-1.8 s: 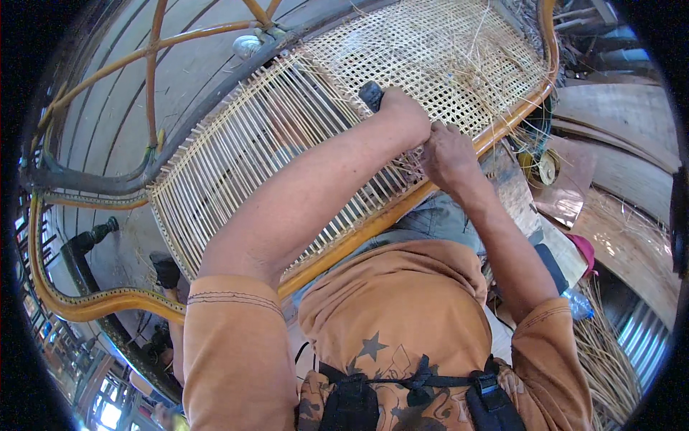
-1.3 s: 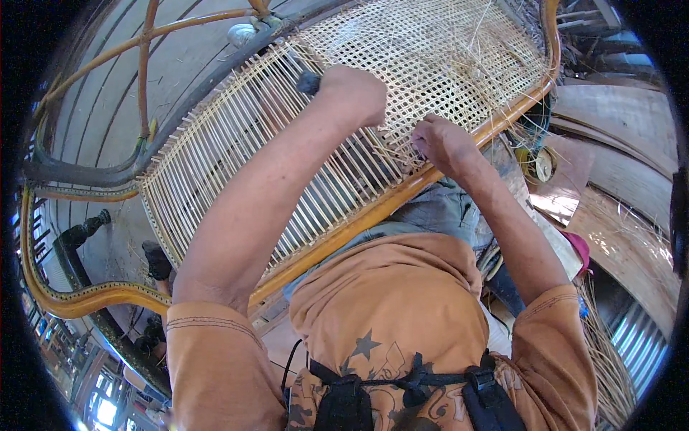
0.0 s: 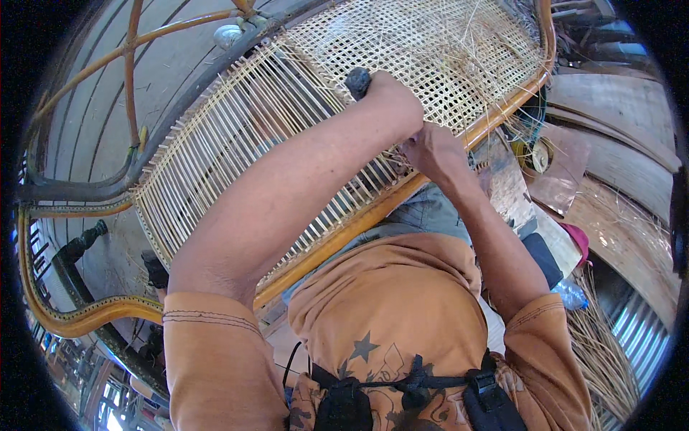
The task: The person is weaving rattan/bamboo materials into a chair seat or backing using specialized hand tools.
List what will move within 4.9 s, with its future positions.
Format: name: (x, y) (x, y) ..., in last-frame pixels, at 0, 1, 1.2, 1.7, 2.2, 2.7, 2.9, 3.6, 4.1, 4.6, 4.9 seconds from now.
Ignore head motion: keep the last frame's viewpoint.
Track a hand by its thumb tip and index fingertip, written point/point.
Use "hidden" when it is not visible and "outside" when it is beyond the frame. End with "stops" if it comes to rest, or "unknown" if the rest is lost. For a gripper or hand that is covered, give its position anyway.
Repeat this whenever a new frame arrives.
knife with black wrapped handle: (370, 94) (335, 87) (315, 111) (301, 122) (341, 123) (367, 145) (367, 143) (346, 121) (323, 141) (329, 127) (332, 121)
left hand: (394, 123)/(391, 121) (372, 120)/(364, 110) (370, 129)/(349, 117) (356, 128)/(328, 121) (366, 134)/(344, 128) (383, 137)/(372, 134) (376, 140)/(368, 135) (363, 119)/(354, 127) (342, 140)/(332, 139) (359, 130)/(345, 128) (358, 128)/(343, 124)
right hand: (406, 144)/(414, 148) (405, 140)/(408, 137) (401, 139)/(409, 134) (386, 125)/(387, 122) (386, 125)/(383, 126) (420, 130)/(418, 122) (418, 137)/(419, 129) (377, 135)/(376, 133) (376, 140)/(380, 136) (395, 143)/(397, 144) (395, 142)/(399, 146)

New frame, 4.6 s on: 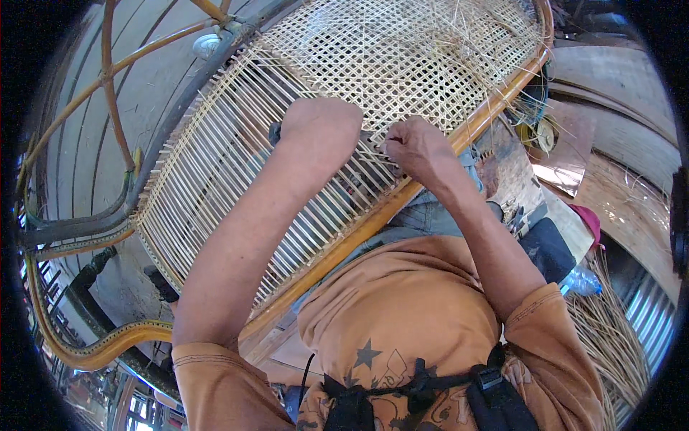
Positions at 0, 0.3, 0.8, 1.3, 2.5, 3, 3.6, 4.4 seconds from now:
knife with black wrapped handle: (318, 135) (320, 128) (318, 128) (318, 128) (321, 149) (322, 153) (305, 151) (273, 172)
left hand: (349, 134)/(335, 132) (348, 132)/(332, 129) (353, 130)/(337, 127) (353, 130)/(336, 128) (340, 144)/(329, 148) (345, 148)/(334, 149) (360, 133)/(331, 141) (334, 132)/(303, 154)
right hand: (389, 142)/(393, 143) (390, 141)/(395, 144) (389, 142)/(396, 149) (390, 139)/(396, 144) (391, 135)/(386, 131) (388, 136)/(385, 134) (383, 134)/(381, 130) (493, 119)/(489, 114)

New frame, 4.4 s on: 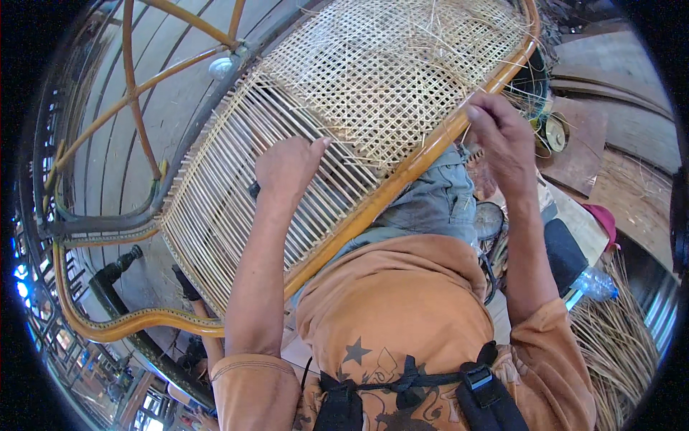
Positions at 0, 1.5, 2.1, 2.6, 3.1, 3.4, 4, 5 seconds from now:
knife with black wrapped handle: (274, 176) (405, 162) (398, 156) (393, 154) (390, 151) (387, 147) (381, 136) (373, 128)
left hand: (327, 139)/(303, 160) (400, 152)/(435, 173) (390, 147)/(428, 161) (388, 144)/(425, 161) (385, 140)/(421, 160) (381, 139)/(418, 154) (375, 129)/(413, 148) (368, 118)/(400, 127)
right hand: (469, 113)/(467, 109) (426, 178)/(425, 164) (414, 166)/(421, 157) (407, 163)/(417, 156) (405, 159)/(413, 153) (401, 155)/(409, 149) (394, 144)/(405, 140) (384, 136)/(392, 130)

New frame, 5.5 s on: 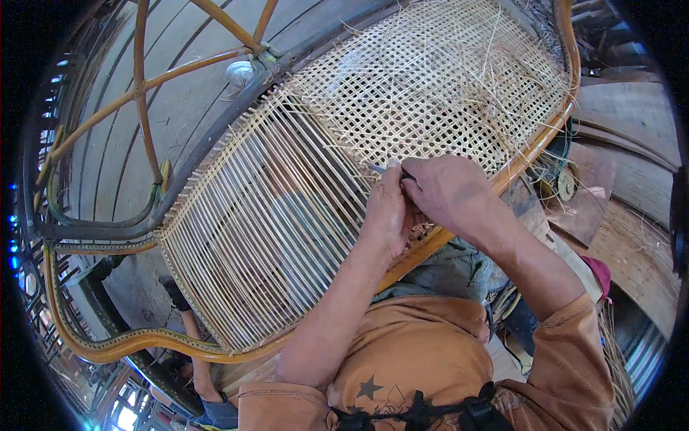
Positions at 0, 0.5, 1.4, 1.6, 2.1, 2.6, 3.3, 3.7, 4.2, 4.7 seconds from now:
knife with black wrapped handle: (401, 175) (423, 205) (458, 260) (417, 276) (379, 280) (382, 276) (380, 277) (380, 278) (381, 278) (394, 231)
bunch of loose rattan strands: (487, 84) (487, 84) (487, 84) (487, 84) (487, 84) (487, 84) (466, 97) (466, 111) (453, 92) (477, 116)
left hand: (395, 161)/(424, 169) (413, 189)/(418, 214) (354, 157)/(333, 181) (402, 263)/(406, 268) (388, 250)/(393, 257) (394, 249)/(399, 255) (394, 250)/(396, 254) (393, 250)/(395, 256) (394, 252)/(399, 256) (420, 215)/(409, 216)
right hand: (409, 183)/(417, 179) (436, 232)/(442, 212) (456, 282)/(462, 257) (428, 295)/(432, 267) (525, 174)/(524, 169) (531, 165)/(531, 161) (442, 124)/(439, 109) (456, 138)/(449, 128) (474, 101)/(477, 105) (497, 158)/(496, 170)

